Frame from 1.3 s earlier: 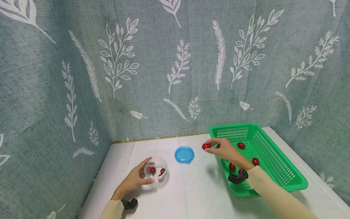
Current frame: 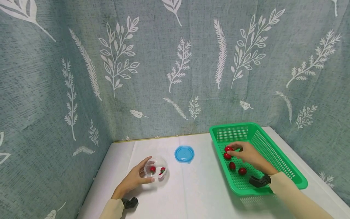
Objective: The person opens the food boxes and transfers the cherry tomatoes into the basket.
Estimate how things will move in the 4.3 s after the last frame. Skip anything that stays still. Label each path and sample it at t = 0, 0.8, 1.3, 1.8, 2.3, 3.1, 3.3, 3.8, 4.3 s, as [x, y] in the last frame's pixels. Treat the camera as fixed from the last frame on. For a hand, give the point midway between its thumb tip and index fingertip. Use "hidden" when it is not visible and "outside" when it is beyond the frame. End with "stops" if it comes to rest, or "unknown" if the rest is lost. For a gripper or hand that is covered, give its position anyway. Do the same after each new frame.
red cherry tomato: [229, 150] [227, 156] stops
right hand: [222, 149] [225, 151] [212, 147] [195, 148] [179, 153] [157, 164] [154, 166] [152, 170] [152, 173]

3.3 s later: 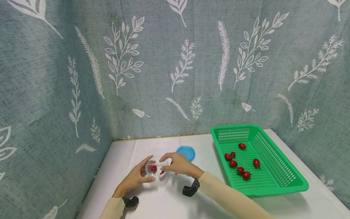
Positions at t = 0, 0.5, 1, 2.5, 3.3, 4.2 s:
red cherry tomato: [164, 169] [164, 169] hidden [161, 169] [162, 170] [166, 161]
right hand: [156, 165] [154, 169] [153, 172] [155, 174] [156, 171] [160, 163]

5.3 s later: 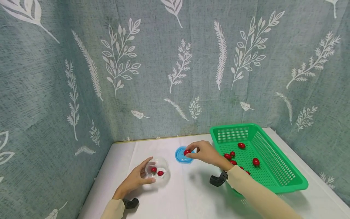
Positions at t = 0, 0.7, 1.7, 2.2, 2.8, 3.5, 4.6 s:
red cherry tomato: [187, 152] [207, 147] [228, 149] [232, 150] [229, 164] stops
right hand: [181, 153] [201, 149] [221, 149] [225, 150] [219, 149] [198, 149] [164, 163]

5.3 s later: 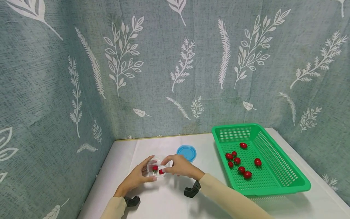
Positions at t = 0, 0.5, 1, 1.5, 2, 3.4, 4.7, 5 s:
red cherry tomato: [161, 172] [161, 172] [161, 172] [161, 172] [157, 174] [156, 172] [164, 162] [168, 160]
right hand: [158, 168] [156, 168] [154, 171] [156, 173] [153, 172] [152, 172] [159, 163] [162, 162]

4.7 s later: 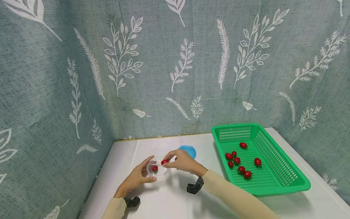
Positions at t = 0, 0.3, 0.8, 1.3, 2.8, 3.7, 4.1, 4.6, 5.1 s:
red cherry tomato: [164, 162] [167, 160] [173, 157] [184, 154] [224, 146] [236, 149] [235, 154] stops
right hand: [159, 164] [162, 162] [168, 159] [178, 156] [217, 147] [229, 149] [231, 149] [224, 145] [206, 145]

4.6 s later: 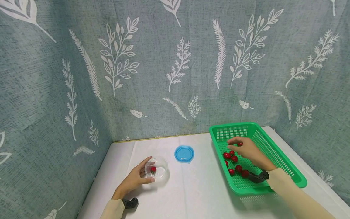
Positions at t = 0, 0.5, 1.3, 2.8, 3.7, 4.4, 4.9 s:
right hand: [222, 144] [204, 144] [179, 150] [156, 166] [150, 168] [147, 173] [150, 175]

